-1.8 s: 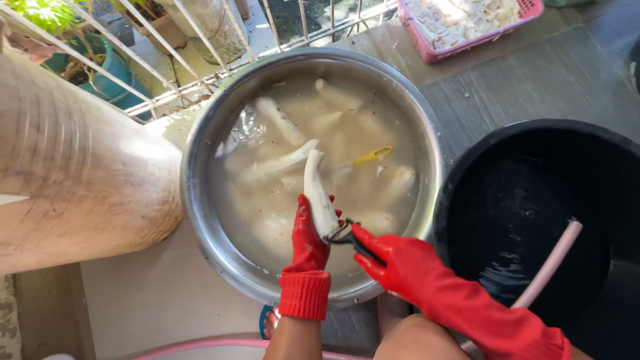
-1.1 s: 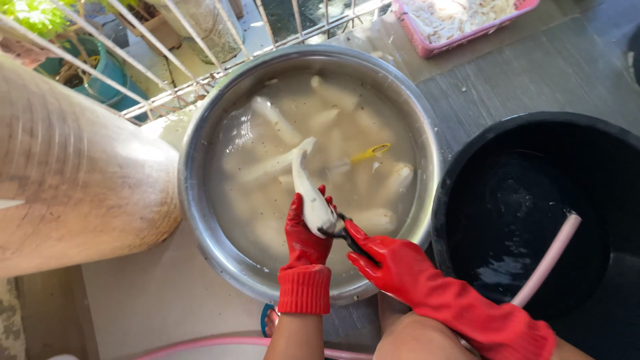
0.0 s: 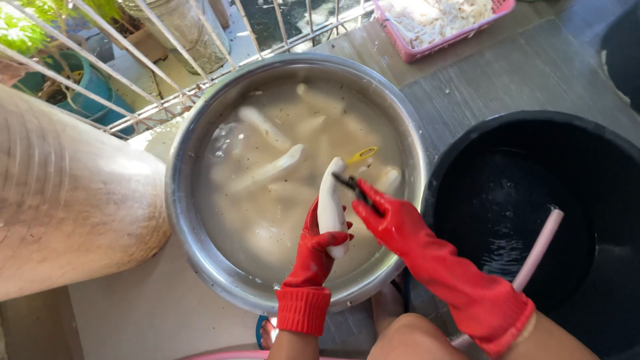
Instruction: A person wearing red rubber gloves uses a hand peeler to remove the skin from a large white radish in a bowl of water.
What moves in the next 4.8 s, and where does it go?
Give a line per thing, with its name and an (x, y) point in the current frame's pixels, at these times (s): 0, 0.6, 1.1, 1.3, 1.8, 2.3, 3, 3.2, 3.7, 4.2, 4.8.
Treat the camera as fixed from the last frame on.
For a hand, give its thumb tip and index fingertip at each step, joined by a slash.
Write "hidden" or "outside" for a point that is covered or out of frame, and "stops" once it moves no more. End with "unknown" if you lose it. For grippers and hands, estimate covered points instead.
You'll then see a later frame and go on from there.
curved peeled white radish: (331, 205) (331, 218) (310, 213) (298, 211) (309, 209) (320, 240) (307, 229) (306, 233) (300, 213) (313, 208) (315, 209)
black Y-shaped peeler: (355, 190) (341, 218) (342, 240) (349, 237) (363, 225) (351, 240) hidden hidden hidden hidden hidden
yellow-handled straight peeler: (356, 158) (356, 158) (356, 158) (356, 158) (356, 158) (356, 158) (382, 180) (389, 186) (343, 222) (343, 212) (333, 218)
left hand: (347, 234)/(325, 193) (316, 206)/(336, 204) (308, 200)/(313, 198) (289, 199)/(299, 197) (310, 209)/(314, 205) (322, 262)/(311, 250) (332, 244)/(308, 236) (326, 244)/(308, 238) (291, 207)/(302, 208) (296, 201)/(316, 205) (299, 202)/(320, 203)
right hand: (351, 211)/(351, 191) (348, 237)/(344, 213) (354, 263)/(347, 233) (356, 258)/(348, 230) (371, 247)/(366, 220) (359, 249)/(348, 227) (356, 186)/(346, 164) (366, 204)/(365, 200) (360, 238)/(366, 228) (362, 230)/(357, 215) (356, 229)/(362, 217)

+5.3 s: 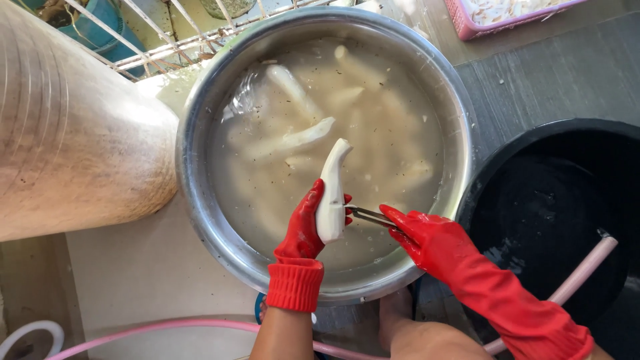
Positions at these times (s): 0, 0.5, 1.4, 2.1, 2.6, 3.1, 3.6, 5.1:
curved peeled white radish: (331, 191) (339, 192) (358, 200) (351, 211) (348, 224) (338, 196) (323, 202) (325, 199)
yellow-handled straight peeler: (380, 219) (378, 221) (387, 197) (392, 167) (396, 167) (398, 176) (374, 220) (357, 192)
left hand: (317, 185)/(337, 185) (327, 185)/(343, 186) (352, 195)/(360, 189) (345, 208)/(358, 191) (338, 218)/(360, 191) (318, 191)/(354, 187) (315, 195)/(331, 194) (318, 193)/(320, 188)
right hand: (393, 233)/(388, 219) (390, 236)/(388, 226) (401, 215)/(399, 194) (402, 191)/(401, 165) (401, 190)/(402, 170) (399, 198)/(398, 184) (384, 239)/(381, 218) (362, 214)/(367, 196)

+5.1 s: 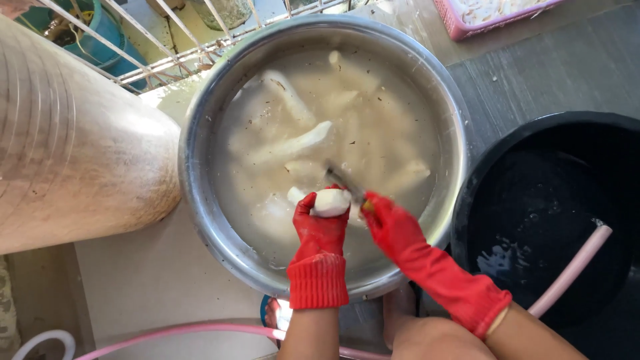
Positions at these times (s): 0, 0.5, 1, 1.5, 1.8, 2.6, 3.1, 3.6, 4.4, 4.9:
curved peeled white radish: (324, 201) (321, 189) (332, 185) (337, 183) (340, 187) (341, 191) (354, 195) stops
yellow-handled straight peeler: (353, 192) (362, 198) (356, 206) (356, 199) (368, 200) (392, 221) (396, 208) (397, 223) (408, 229) (408, 235)
left hand: (317, 195)/(319, 190) (312, 190)/(329, 177) (318, 185)/(340, 182) (318, 186)/(337, 181) (319, 184)/(350, 186) (326, 187)/(350, 184) (334, 188)/(368, 199) (342, 187)/(364, 183) (345, 189)/(364, 176) (350, 190)/(366, 175)
right hand: (362, 214)/(366, 196) (370, 220)/(371, 198) (373, 220)/(371, 200) (373, 214)/(372, 192) (377, 216)/(380, 193) (410, 231)/(400, 220) (404, 229)/(405, 211) (413, 244)/(407, 219) (432, 248)/(418, 226) (430, 255)/(415, 235)

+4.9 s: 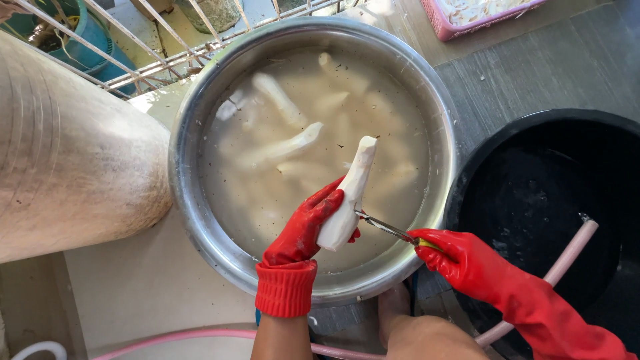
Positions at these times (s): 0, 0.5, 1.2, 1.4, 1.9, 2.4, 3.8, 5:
curved peeled white radish: (348, 195) (356, 195) (359, 197) (355, 197) (363, 203) (369, 208) (349, 211) (349, 204)
yellow-handled straight peeler: (400, 234) (418, 208) (415, 199) (404, 217) (389, 203) (404, 189) (401, 190) (413, 206)
left hand: (341, 191)/(357, 175) (342, 192)/(367, 193) (339, 190)/(380, 216) (347, 191)/(369, 196) (373, 204)/(365, 188) (377, 206)/(373, 194) (331, 211)/(359, 217) (347, 204)/(349, 191)
right hand: (422, 254)/(406, 234) (421, 239)/(407, 226) (418, 229)/(425, 205) (414, 240)/(416, 216) (403, 225)/(405, 205) (414, 207)/(417, 190) (406, 213)/(410, 195) (416, 225)/(416, 207)

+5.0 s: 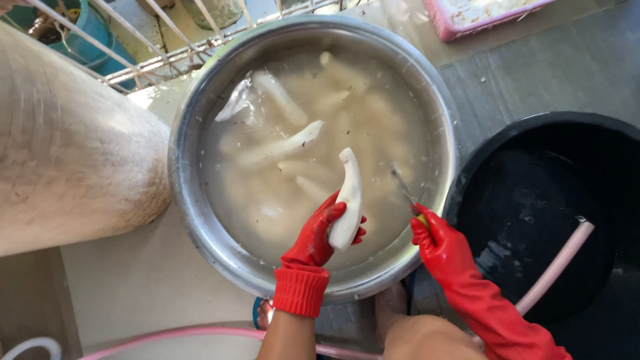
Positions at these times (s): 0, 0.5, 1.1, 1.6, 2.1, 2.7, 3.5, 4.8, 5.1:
curved peeled white radish: (348, 200) (350, 217) (330, 233) (481, 253) (480, 197) stops
yellow-handled straight peeler: (412, 203) (390, 169) (422, 218) (505, 266) (461, 219) (453, 215) (370, 187) hidden (352, 239)
long tapered white radish with brown spots: hidden hidden (350, 211) (350, 211) (353, 218) (373, 214) (336, 205) (278, 286) (276, 289)
left hand: (347, 199)/(349, 187) (352, 212)/(355, 202) (333, 232)/(322, 227) (475, 264)/(465, 242) (332, 222)/(346, 199) (348, 250)/(349, 239) (333, 194)/(325, 166) (259, 238)/(275, 229) (256, 242)/(271, 226)
right hand: (415, 221)/(415, 204) (405, 189)/(405, 168) (414, 236)/(415, 227) (495, 248)/(484, 244) (454, 240)/(461, 229) (450, 235)/(456, 220) (370, 193)/(365, 185) (407, 228)/(395, 219) (336, 245)/(321, 220)

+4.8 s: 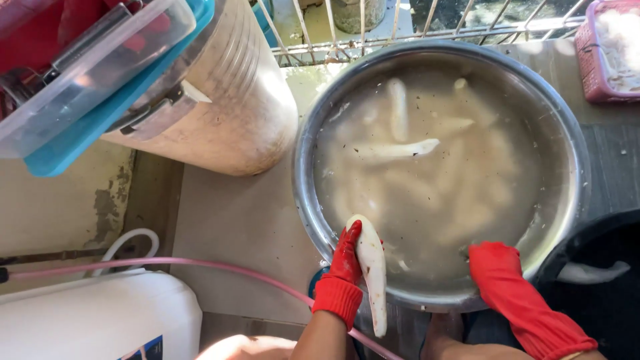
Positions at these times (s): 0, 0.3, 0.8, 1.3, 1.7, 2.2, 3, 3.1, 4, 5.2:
black Y-shaped peeler: hidden hidden hidden hidden (421, 288) (464, 295) (440, 203) (442, 237) (444, 245) (446, 231)
long tapered white radish with brown spots: (372, 270) (371, 272) (372, 266) (371, 268) (382, 270) (386, 274) (438, 237) (426, 225) (422, 205) (419, 208)
left hand: (356, 225)/(364, 223) (352, 228)/(363, 219) (354, 226)/(361, 221) (341, 218)/(368, 226) (351, 221)/(373, 231) (360, 228)/(380, 241) (415, 190)/(406, 181) (400, 182)/(396, 173) (388, 179)/(405, 173) (380, 182)/(389, 170)
right hand: (481, 275)/(471, 262) (403, 261)/(397, 234) (383, 264)/(374, 248) (392, 277)/(395, 257) (424, 292)/(423, 269) (473, 324)/(462, 289) (441, 220)/(445, 196) (449, 244)/(447, 216) (447, 254)/(448, 232) (444, 250)/(445, 225)

